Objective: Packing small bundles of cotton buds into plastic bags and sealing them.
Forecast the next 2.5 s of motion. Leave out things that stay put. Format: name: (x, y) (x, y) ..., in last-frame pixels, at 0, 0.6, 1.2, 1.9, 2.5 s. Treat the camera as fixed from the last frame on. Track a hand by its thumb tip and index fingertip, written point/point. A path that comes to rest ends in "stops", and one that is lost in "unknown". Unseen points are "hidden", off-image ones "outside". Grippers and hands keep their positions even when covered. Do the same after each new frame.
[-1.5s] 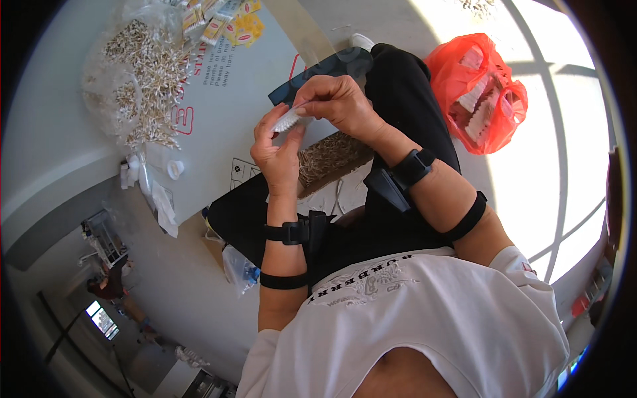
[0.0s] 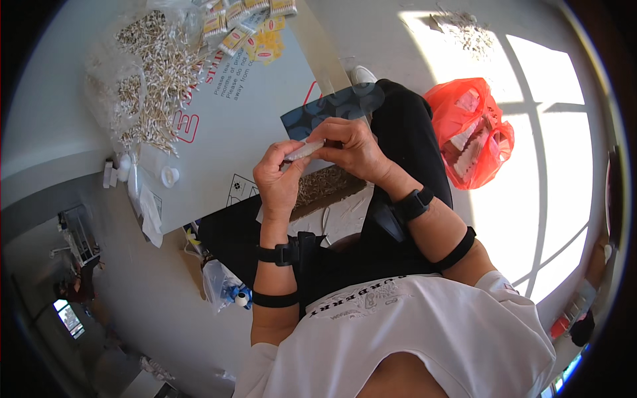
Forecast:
small plastic packet of cotton buds: (304, 150) (305, 144) (306, 116) (306, 115) (317, 138)
left hand: (307, 156)/(298, 145) (304, 152)/(296, 142) (302, 141)/(297, 141) (279, 126)/(272, 122) (335, 142)/(319, 124)
right hand: (316, 156)/(312, 143) (317, 149)/(313, 137) (331, 114)/(327, 118) (318, 140)/(316, 136) (316, 149)/(307, 132)

